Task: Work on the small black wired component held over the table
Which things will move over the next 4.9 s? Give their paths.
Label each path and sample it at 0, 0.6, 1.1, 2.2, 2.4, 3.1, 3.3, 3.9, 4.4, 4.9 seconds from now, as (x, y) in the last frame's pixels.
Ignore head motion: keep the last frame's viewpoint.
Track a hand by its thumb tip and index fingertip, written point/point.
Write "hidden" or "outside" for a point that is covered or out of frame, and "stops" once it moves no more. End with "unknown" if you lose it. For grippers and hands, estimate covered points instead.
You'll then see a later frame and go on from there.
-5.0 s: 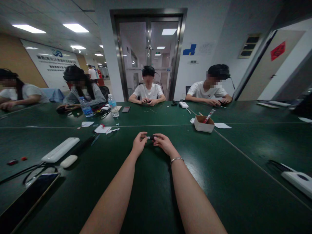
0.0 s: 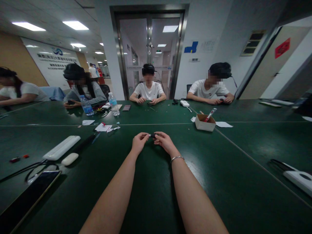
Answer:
left hand: (149, 135)/(149, 135) (149, 135)/(148, 139) (147, 134)/(146, 141) (149, 135)/(148, 140) (148, 135)/(148, 141) (145, 132)/(147, 142) (145, 132)/(147, 135) (148, 135)/(148, 136) (147, 133)/(147, 140) (146, 133)/(146, 141)

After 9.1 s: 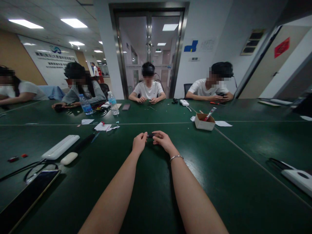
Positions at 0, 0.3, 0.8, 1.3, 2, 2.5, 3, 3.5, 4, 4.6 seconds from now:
left hand: (147, 132)/(147, 139) (147, 132)/(147, 140) (148, 137)/(149, 134) (147, 134)/(147, 135) (149, 135)/(149, 134) (148, 134)/(148, 136) (147, 133)/(148, 135) (148, 134)/(147, 134) stops

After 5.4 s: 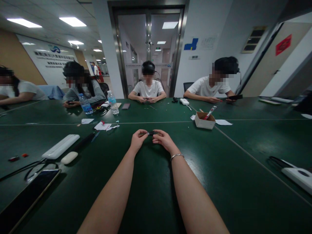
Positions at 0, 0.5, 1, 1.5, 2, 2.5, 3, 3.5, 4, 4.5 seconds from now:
right hand: (153, 136)/(153, 131) (156, 130)/(156, 136) (154, 131)/(156, 138) (153, 138)/(153, 131) (155, 131)/(153, 133) (153, 139)/(154, 129) (152, 137)/(152, 132) (152, 140)/(153, 130) (152, 136)/(152, 133) (152, 135)/(152, 134)

